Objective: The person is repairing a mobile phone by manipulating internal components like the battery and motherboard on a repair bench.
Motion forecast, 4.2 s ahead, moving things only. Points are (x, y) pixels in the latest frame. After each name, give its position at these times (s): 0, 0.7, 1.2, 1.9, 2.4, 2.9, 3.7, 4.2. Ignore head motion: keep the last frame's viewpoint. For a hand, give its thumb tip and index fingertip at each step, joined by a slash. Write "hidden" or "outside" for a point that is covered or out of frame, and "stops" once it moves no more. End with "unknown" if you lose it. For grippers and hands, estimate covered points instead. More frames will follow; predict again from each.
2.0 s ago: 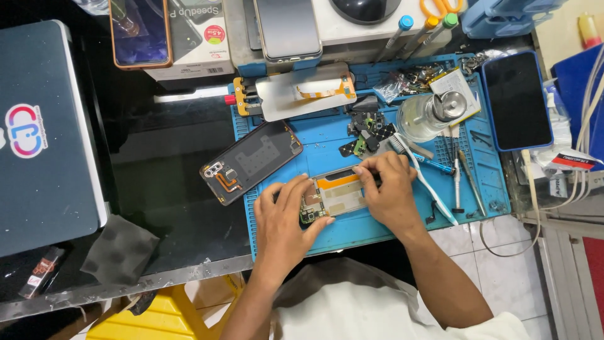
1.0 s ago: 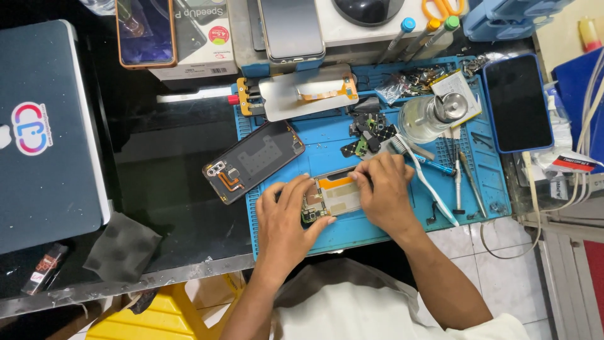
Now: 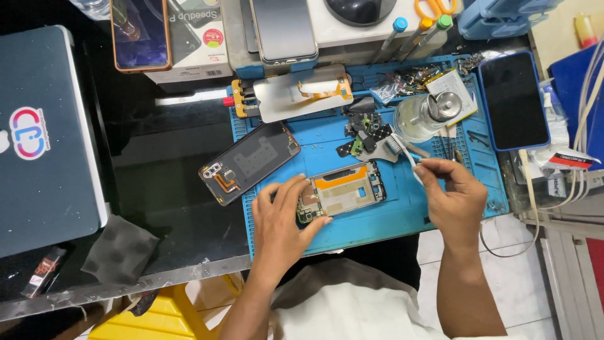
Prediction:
right hand: (417, 166)/(425, 163) (426, 157)/(426, 161) (358, 173)/(357, 170) (360, 171)/(356, 172) (362, 172)/(357, 174) (369, 168)/(366, 169) (370, 178)/(358, 158) (369, 181)/(351, 168)

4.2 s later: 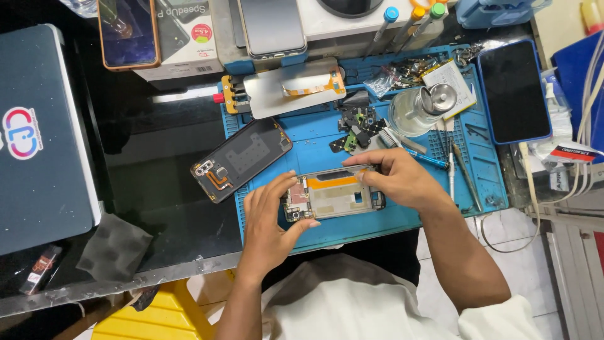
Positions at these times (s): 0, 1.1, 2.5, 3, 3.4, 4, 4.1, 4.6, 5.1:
grey metal precision knife: (466, 175) (466, 175) (466, 175) (466, 175) (465, 169) (452, 195) (451, 200) (368, 216) (351, 224)
left hand: (318, 223)/(295, 179) (317, 220)/(296, 178) (319, 218)/(297, 179) (321, 218)/(300, 181) (324, 220)/(302, 180) (325, 221)/(298, 177) (326, 222)/(299, 177) (330, 232)/(308, 182) (327, 236)/(308, 182)
right hand: (363, 177)/(345, 164) (361, 178)/(347, 165) (431, 161)/(433, 144) (479, 146)/(482, 138) (464, 169)/(465, 151) (463, 190)/(454, 166) (444, 203)/(443, 166) (345, 207)/(350, 200) (333, 209)/(339, 214)

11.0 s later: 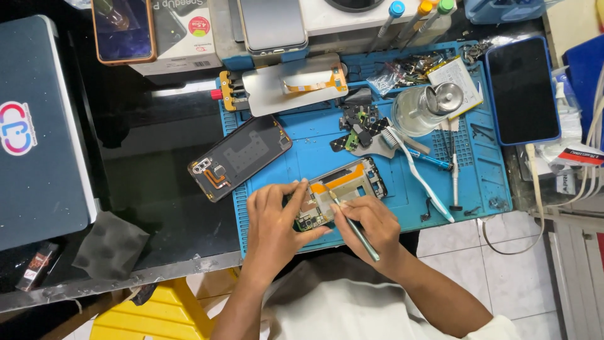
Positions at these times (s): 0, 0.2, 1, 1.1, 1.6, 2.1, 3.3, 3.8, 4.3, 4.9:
right hand: (332, 205)/(340, 217) (332, 205)/(341, 220) (328, 206)/(337, 216) (328, 206)/(337, 217) (328, 204)/(338, 217) (327, 206)/(336, 218) (333, 210)/(341, 214) (339, 209)/(352, 213) stops

